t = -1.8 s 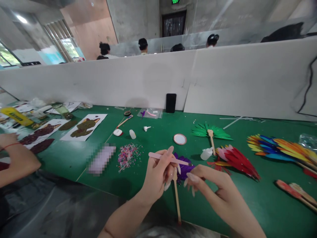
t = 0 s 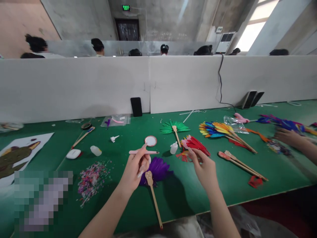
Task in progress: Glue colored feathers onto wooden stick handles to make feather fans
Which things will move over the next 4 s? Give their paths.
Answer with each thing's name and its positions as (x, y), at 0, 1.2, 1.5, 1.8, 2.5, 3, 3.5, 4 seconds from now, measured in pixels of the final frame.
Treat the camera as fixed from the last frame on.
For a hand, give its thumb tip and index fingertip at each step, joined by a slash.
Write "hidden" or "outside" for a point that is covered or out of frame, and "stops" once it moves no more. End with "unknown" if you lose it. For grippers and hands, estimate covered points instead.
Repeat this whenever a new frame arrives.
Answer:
pink tweezers: (143, 153) (132, 132) (128, 131) (130, 132) (139, 137) (143, 139) stops
small translucent glue bottle with nozzle: (174, 148) (168, 132) (165, 134) (167, 132) (178, 135) (185, 121) (168, 119) (171, 128)
left hand: (148, 146)/(149, 160) (133, 127)/(134, 137) (128, 127)/(128, 137) (130, 127)/(130, 138) (140, 131)/(140, 143) (144, 133)/(143, 143) stops
right hand: (187, 154)/(186, 149) (165, 136)/(167, 136) (165, 143)/(164, 125) (167, 134)/(162, 127) (172, 139)/(172, 121) (189, 116)/(181, 116) (189, 106)/(174, 111) (202, 105)/(181, 124)

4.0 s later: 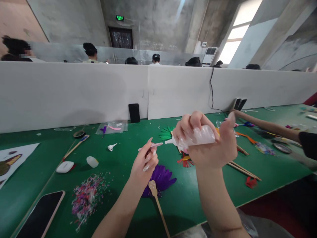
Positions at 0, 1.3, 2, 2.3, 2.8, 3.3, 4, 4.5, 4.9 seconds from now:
pink tweezers: (151, 147) (152, 153) (150, 153) (150, 153) (152, 154) (151, 154) (138, 147) (36, 164) (93, 168)
small translucent glue bottle with nozzle: (194, 137) (199, 141) (195, 141) (195, 141) (195, 140) (194, 140) (198, 144) (188, 147) (173, 150)
left hand: (150, 140)/(152, 151) (152, 148)/(154, 160) (151, 147)/(153, 158) (152, 148)/(153, 159) (152, 147)/(154, 160) (153, 147)/(154, 160) (136, 139)/(138, 153) (35, 162)/(45, 175) (89, 165)/(95, 176)
right hand: (227, 116)/(200, 133) (229, 112)/(217, 139) (211, 111)/(213, 137) (214, 114)/(214, 137) (206, 112)/(213, 136) (208, 113)/(214, 136) (205, 134)/(204, 126) (193, 143)/(188, 145) (170, 154)/(172, 148)

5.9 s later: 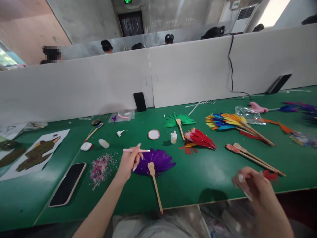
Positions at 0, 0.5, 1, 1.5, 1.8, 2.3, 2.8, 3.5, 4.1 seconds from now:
pink tweezers: (136, 151) (154, 152) (154, 152) (155, 152) (155, 152) (155, 151) (154, 152) (153, 152) (149, 152)
left hand: (140, 145)/(141, 156) (159, 149)/(155, 160) (158, 149)/(156, 160) (159, 148)/(157, 160) (159, 148)/(156, 159) (158, 147)/(154, 159) (158, 148)/(154, 159) (157, 149)/(155, 159) (153, 148)/(152, 159)
right hand: (250, 171)/(240, 180) (180, 176)/(177, 174) (168, 176)/(166, 171) (162, 175)/(164, 163) (159, 171)/(162, 162) (160, 172)/(163, 163) (161, 168)/(166, 156) (154, 170)/(161, 154) (154, 171)/(160, 155)

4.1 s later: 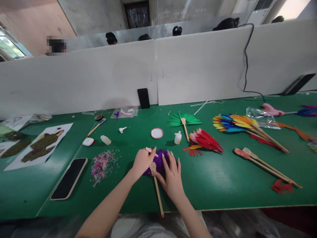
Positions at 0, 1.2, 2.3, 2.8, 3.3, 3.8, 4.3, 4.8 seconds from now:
pink tweezers: (152, 152) (152, 161) outside outside outside outside outside outside
left hand: (156, 148)/(154, 159) (156, 154)/(150, 169) outside outside outside outside outside outside
right hand: (156, 172)/(162, 156) (165, 172)/(162, 174) outside outside outside outside outside unknown

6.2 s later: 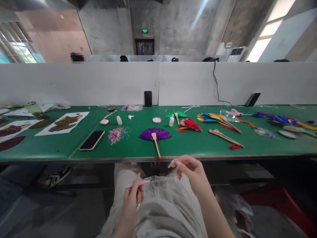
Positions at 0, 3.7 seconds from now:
right hand: (176, 160)/(175, 163) (170, 126)/(172, 131)

